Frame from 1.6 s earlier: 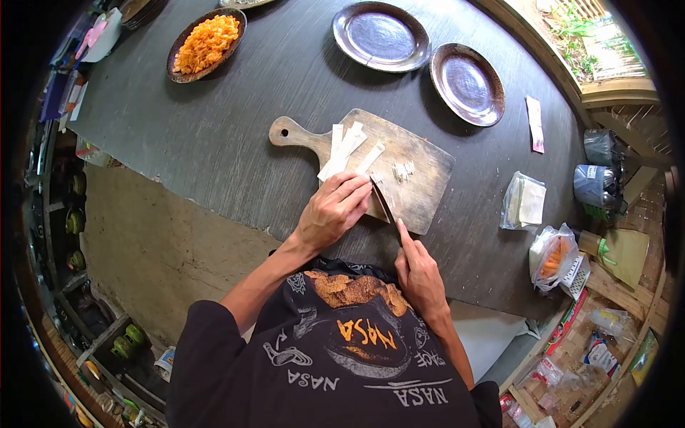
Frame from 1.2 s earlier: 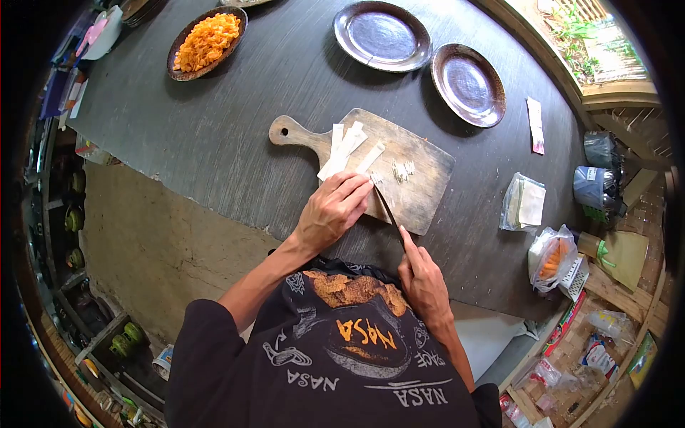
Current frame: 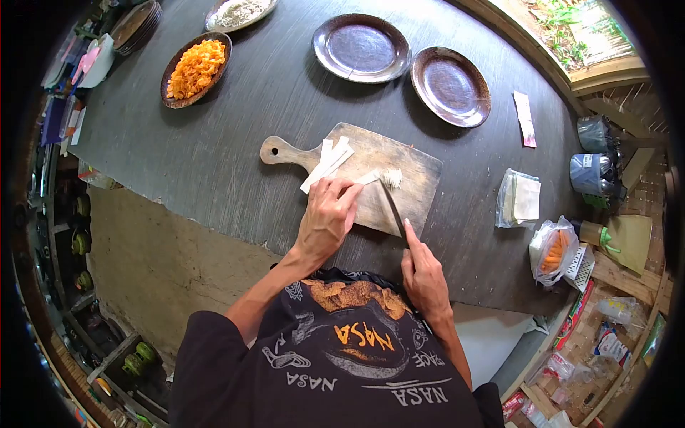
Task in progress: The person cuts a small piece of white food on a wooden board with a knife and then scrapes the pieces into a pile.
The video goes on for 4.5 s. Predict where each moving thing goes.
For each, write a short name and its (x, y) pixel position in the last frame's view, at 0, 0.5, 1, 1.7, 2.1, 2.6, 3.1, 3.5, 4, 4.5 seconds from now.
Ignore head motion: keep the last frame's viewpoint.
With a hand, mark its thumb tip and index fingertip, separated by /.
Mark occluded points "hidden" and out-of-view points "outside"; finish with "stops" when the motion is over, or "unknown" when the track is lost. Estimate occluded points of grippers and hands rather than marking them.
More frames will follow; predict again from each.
right hand: (406, 251)/(411, 215) (396, 249)/(400, 212) (396, 250)/(398, 212) (395, 252)/(398, 215) (396, 255)/(399, 218) stops

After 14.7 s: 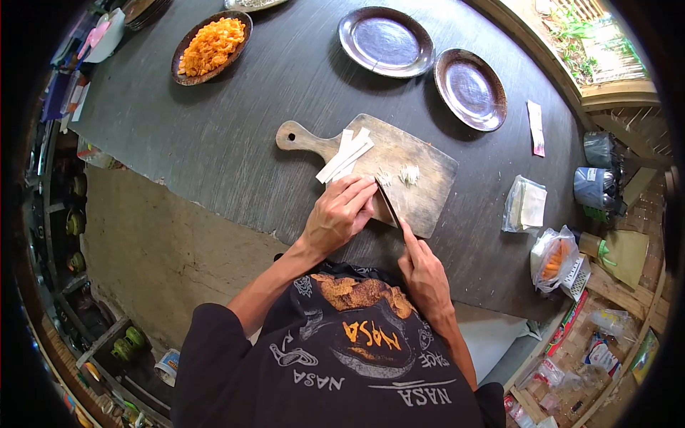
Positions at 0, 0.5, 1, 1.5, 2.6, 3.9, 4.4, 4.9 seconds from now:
dark-bladed kitchen knife: (394, 213) (398, 207) (408, 203) (409, 202) (394, 205) stops
right hand: (403, 252)/(404, 215) (405, 249)/(408, 212) (413, 244)/(418, 207) (413, 237)/(419, 204) (402, 245)/(405, 209) (404, 249)/(406, 212) stops

